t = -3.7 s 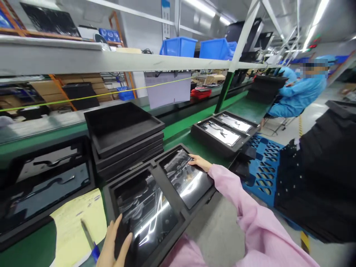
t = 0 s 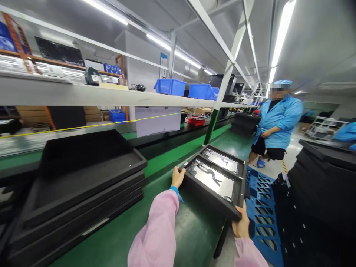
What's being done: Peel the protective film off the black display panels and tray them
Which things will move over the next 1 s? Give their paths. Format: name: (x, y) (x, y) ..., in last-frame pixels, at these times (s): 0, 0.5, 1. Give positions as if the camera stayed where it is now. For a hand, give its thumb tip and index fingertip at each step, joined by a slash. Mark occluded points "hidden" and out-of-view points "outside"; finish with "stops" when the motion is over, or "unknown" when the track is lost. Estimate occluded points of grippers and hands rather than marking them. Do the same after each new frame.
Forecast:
black two-slot foam tray: (217, 172) outside outside
black display panel with film: (211, 179) outside outside
black display panel with film: (222, 160) (203, 222) (164, 252)
left hand: (184, 169)/(181, 167) (113, 251)/(114, 248) outside

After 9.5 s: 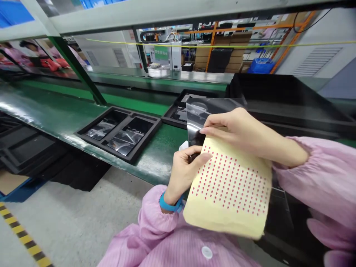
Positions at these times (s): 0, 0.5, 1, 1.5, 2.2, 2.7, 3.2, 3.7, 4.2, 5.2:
black display panel with film: (214, 122) (216, 122) (231, 121) (230, 119) (197, 122) (201, 127) (179, 125) (113, 130) (92, 135) (174, 116)
yellow sheet of red stickers: (231, 185) (218, 177) (224, 182) (224, 180) (214, 163) (211, 165) (201, 159) (144, 149) (128, 151) (157, 120)
plain black foam tray: (284, 100) (284, 100) (284, 100) (284, 100) (284, 100) (284, 100) (284, 100) (255, 94) (192, 104) (195, 104)
left hand: (212, 151)/(215, 153) (211, 156)/(218, 160) (215, 163)/(223, 167) (215, 166)/(221, 170) (176, 149)/(186, 146) (173, 150)/(180, 141) (180, 160)/(188, 171) (126, 155)/(135, 165) (106, 157)/(118, 162) (142, 121)/(146, 124)
right hand: (202, 129)/(207, 135) (220, 151)/(216, 156) (222, 155)/(224, 164) (225, 161)/(227, 166) unknown

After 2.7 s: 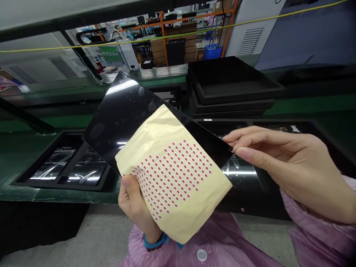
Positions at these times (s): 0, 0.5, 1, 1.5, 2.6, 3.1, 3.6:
black display panel with film: (153, 133) (133, 136) (46, 170) (11, 191) (137, 123) (158, 111) (158, 111)
yellow sheet of red stickers: (172, 172) (166, 166) (104, 177) (84, 186) (116, 135) (131, 151) (156, 147)
plain black foam tray: (233, 78) (233, 78) (205, 81) (155, 104) (159, 102) stops
left hand: (125, 173)/(133, 157) (139, 179)/(156, 185) (75, 196)/(93, 201) (44, 211)/(68, 207) (94, 142)/(103, 143) (140, 139)/(141, 133) (174, 136)/(175, 130)
right hand: (235, 148)/(236, 154) (208, 138)/(216, 136) (195, 102)/(193, 97) (142, 124)/(143, 120) unknown

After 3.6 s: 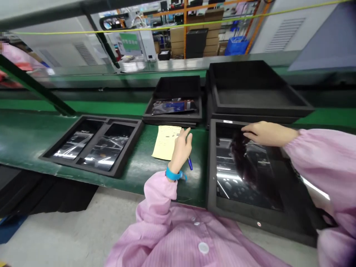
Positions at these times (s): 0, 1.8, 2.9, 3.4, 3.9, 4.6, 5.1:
black display panel with film: (248, 169) (272, 137) outside (313, 215) (292, 182) (318, 195) (275, 186)
left hand: (190, 134)/(191, 128) (297, 225)/(280, 198) (306, 211)/(253, 143) (241, 149)/(242, 129) unknown

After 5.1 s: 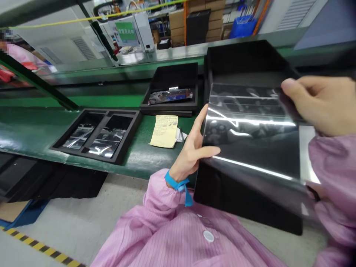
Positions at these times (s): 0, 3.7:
black display panel with film: (250, 156) (114, 130)
black display panel with film: (309, 156) (276, 147)
left hand: (225, 144)/(209, 102) (240, 138)/(242, 132)
right hand: (284, 81)/(288, 96) (245, 191)/(235, 180)

